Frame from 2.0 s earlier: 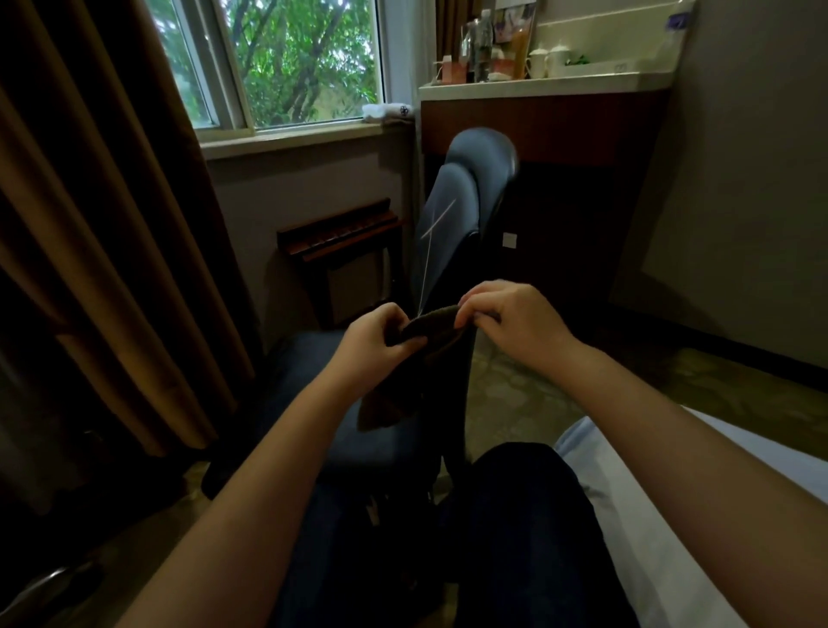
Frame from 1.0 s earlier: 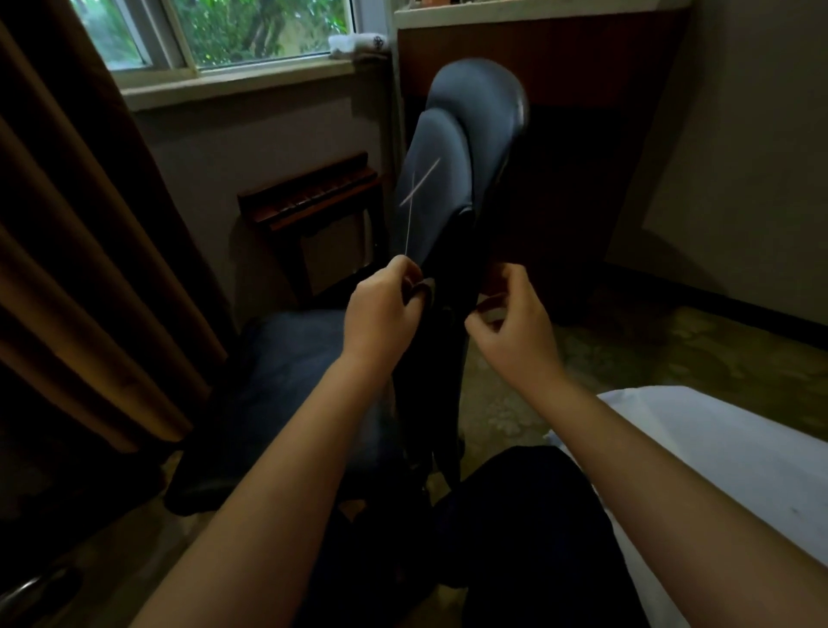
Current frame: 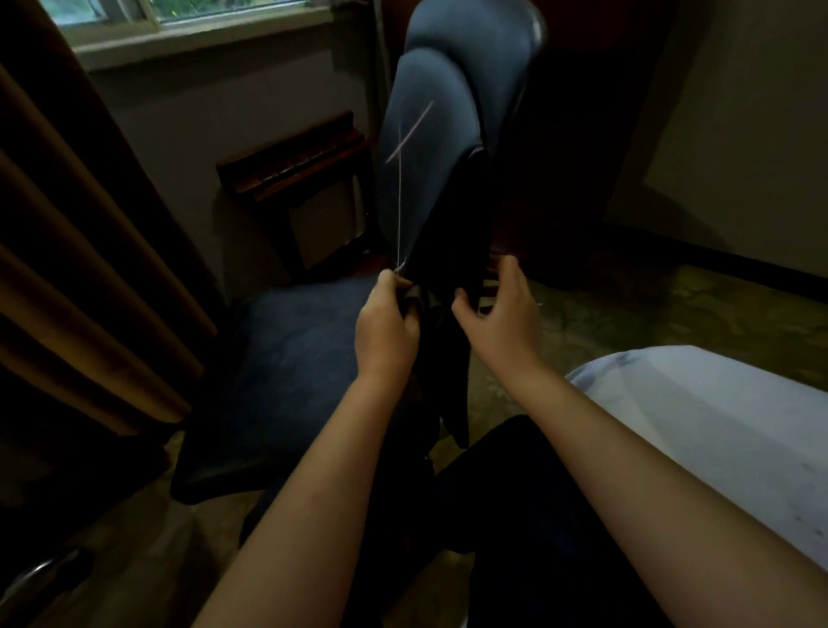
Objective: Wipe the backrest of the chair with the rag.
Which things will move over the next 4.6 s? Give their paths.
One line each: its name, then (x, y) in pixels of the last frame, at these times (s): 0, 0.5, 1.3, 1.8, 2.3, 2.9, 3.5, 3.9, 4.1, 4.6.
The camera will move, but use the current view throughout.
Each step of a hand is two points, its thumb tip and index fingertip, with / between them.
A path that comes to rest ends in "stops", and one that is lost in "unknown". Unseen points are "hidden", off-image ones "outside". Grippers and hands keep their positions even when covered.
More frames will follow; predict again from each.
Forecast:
dark olive-brown rag: (419, 308) (432, 282) (421, 320) (440, 274) (435, 270) (425, 267) (448, 201) (412, 299) (424, 278) (410, 342)
black leather swivel chair: (437, 240) (440, 233) (440, 240) (441, 226) (440, 225) (441, 232) (450, 242) (440, 235) (438, 236) (429, 266)
left hand: (410, 303)/(408, 293) (427, 272)/(425, 263) (415, 313)/(411, 309) (431, 258)/(425, 251) (427, 259)/(419, 254) (423, 263)/(417, 257) (440, 190)/(442, 188) (407, 293)/(409, 284) (416, 269)/(414, 264) (402, 340)/(401, 327)
right hand: (457, 290)/(478, 269) (455, 294)/(479, 272) (455, 292)/(479, 275) (449, 294)/(477, 274) (446, 299)/(475, 280) (474, 200)/(494, 189) (474, 209)/(493, 196) (470, 247)/(489, 232) (450, 334)/(467, 307) (452, 367)/(465, 347)

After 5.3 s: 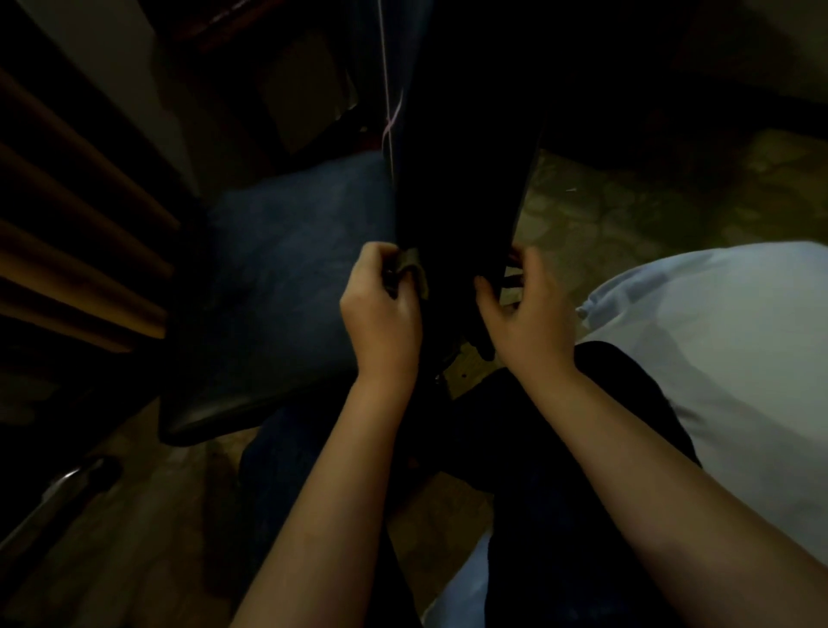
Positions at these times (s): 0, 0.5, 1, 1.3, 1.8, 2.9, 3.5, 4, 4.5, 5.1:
dark olive-brown rag: (414, 272) (420, 255) (433, 227) (427, 265) (427, 253) (429, 228) (413, 310) (409, 282) (432, 306) (444, 308)
black leather swivel chair: (440, 142) (442, 129) (439, 127) (439, 131) (438, 127) (442, 124) (438, 151) (440, 170) stops
left hand: (403, 266)/(407, 261) (407, 250)/(407, 243) (411, 213)/(409, 207) (407, 255)/(400, 247) (413, 244)/(405, 238) (410, 214)/(392, 195) (423, 307)/(420, 307) (405, 276)/(404, 280) (439, 299)/(433, 300) (463, 304)/(458, 303)
right hand: (478, 272)/(498, 244) (486, 268)/(506, 236) (483, 270)/(507, 227) (490, 273)/(512, 230) (485, 275)/(503, 237) (485, 282)/(493, 247) (487, 276)/(493, 254) (483, 277)/(495, 253) (490, 269)/(504, 242) (489, 267)/(504, 240)

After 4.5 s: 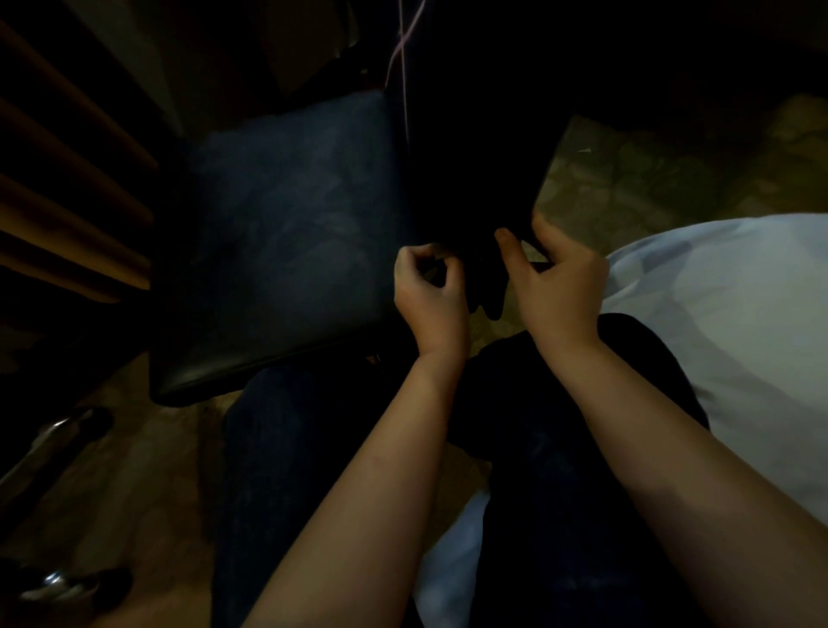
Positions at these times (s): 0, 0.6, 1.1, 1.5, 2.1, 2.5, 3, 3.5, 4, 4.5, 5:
dark olive-brown rag: (437, 265) (450, 268) (456, 205) (432, 277) (443, 251) (402, 24) (220, 120) hidden hidden outside outside
black leather swivel chair: (459, 97) (462, 99) (466, 98) (469, 99) (479, 57) hidden hidden hidden hidden outside outside
left hand: (445, 259)/(440, 259) (471, 266)/(465, 264) (425, 196)/(420, 202) (436, 269)/(439, 271) (445, 248)/(449, 243) outside unknown
right hand: (507, 226)/(522, 197) (505, 224)/(523, 194) (505, 226)/(517, 201) (500, 233)/(520, 202) (502, 240)/(515, 206) (569, 36)/outside outside unknown

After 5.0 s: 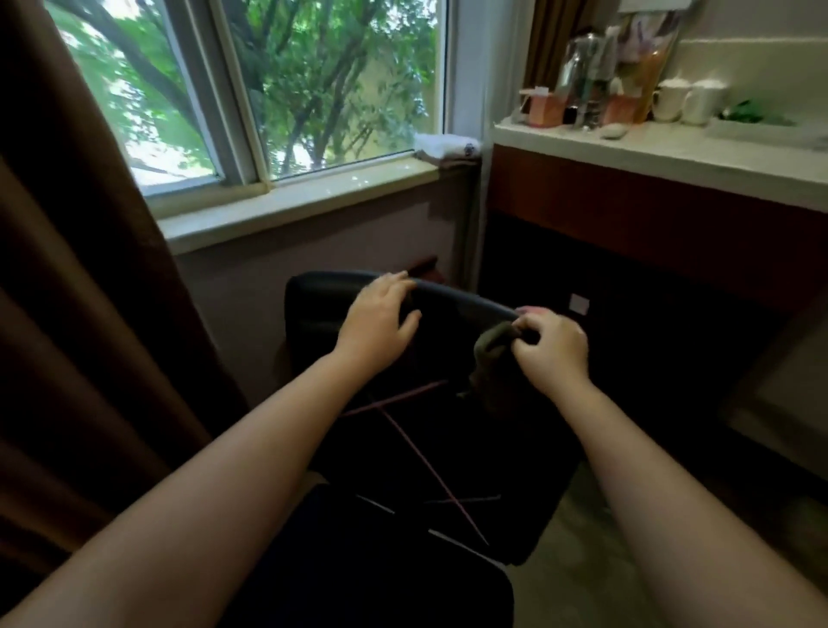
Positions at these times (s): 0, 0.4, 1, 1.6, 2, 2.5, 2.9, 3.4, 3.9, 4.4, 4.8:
dark olive-brown rag: (498, 366) (438, 331) (418, 331) (402, 305) (289, 325) (340, 313) (361, 313) (260, 303) (278, 332) (158, 343) (208, 331)
black leather swivel chair: (433, 414) (365, 387) (310, 396) (310, 371) (294, 374) (289, 381) (282, 383) (288, 386) (288, 387) (252, 387) (246, 394)
left hand: (416, 311)/(409, 279) (372, 294)/(358, 283) (335, 293)/(317, 287) (294, 282)/(293, 266) (247, 282)/(230, 285) (229, 284)/(213, 291) (220, 284)/(211, 295) (210, 283)/(205, 295) (212, 287)/(210, 294) (100, 326)/(114, 328) (89, 345)/(110, 351)
right hand: (515, 341)/(506, 335) (453, 316)/(461, 324) (411, 291)/(423, 293) (421, 310)/(410, 297) (268, 368)/(279, 328) (312, 334)/(336, 300) (342, 333)/(364, 293) (232, 345)/(236, 300) (281, 339)/(272, 342) (164, 380)/(142, 344) (207, 354)/(181, 325)

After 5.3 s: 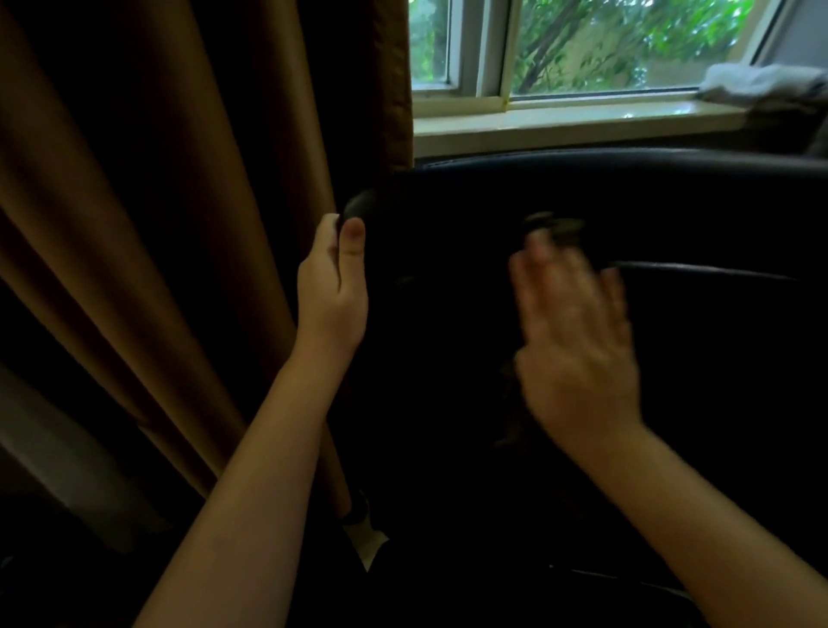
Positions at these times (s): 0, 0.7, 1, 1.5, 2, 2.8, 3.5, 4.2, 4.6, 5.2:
dark olive-brown rag: (554, 265) (517, 307) (569, 344) (467, 386) (495, 427) (506, 451) (611, 324) (416, 363) (792, 329) outside
left hand: (352, 218)/(372, 248) (339, 226)/(366, 250) (336, 227)/(365, 249) (374, 302)/(353, 274) (572, 505)/(540, 442) (466, 426)/(447, 395) (378, 386)/(375, 364) (306, 391)/(312, 365) (544, 326)/(558, 282) (584, 300)/(585, 252)
right hand: (541, 316)/(531, 245) (533, 345)/(557, 265) (612, 331)/(635, 249) (486, 354)/(468, 326) (523, 408)/(504, 349) (565, 469)/(548, 407) (533, 341)/(551, 300) (368, 390)/(342, 358) (727, 339)/(764, 287) outside

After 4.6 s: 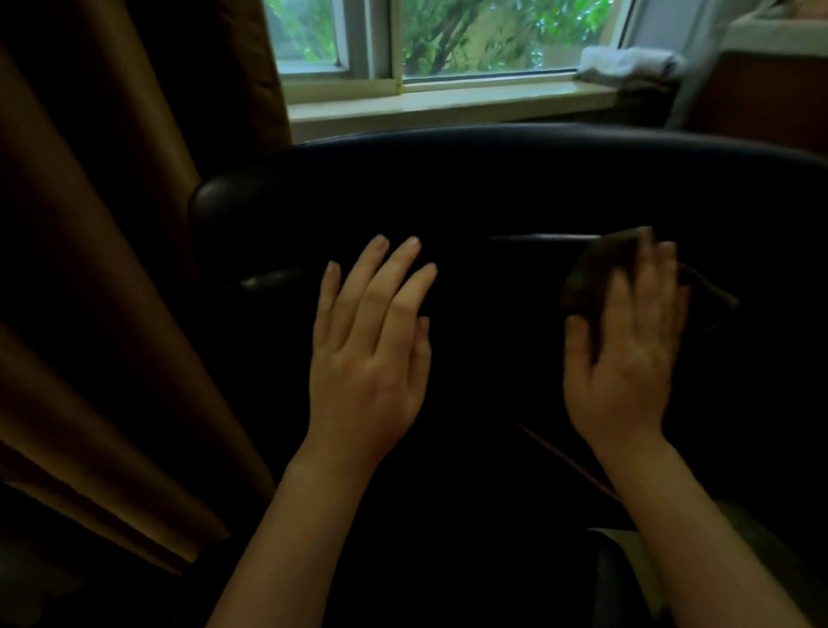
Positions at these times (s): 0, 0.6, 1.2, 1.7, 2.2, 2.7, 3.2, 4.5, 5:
dark olive-brown rag: (627, 285) (754, 284) (597, 297) (672, 252) (785, 281) (812, 193) (685, 143) (513, 230) (658, 305)
black leather swivel chair: (505, 350) (496, 331) (502, 334) (502, 357) (510, 351) (505, 347) (514, 354) (543, 366) (551, 364)
left hand: (413, 308)/(421, 262) (453, 278)/(448, 231) (469, 277)/(462, 232) (464, 277)/(456, 232) (460, 279)/(455, 234) (464, 280)/(461, 234) (464, 279)/(464, 230) (383, 274)/(382, 247) (655, 393)/(664, 423)
right hand: (580, 300)/(605, 249) (716, 293)/(744, 256) (533, 324)/(534, 279) (609, 278)/(617, 232) (720, 286)/(745, 242) (768, 191)/(788, 152) (621, 166)/(653, 107) (473, 277)/(467, 217) (663, 322)/(643, 264)

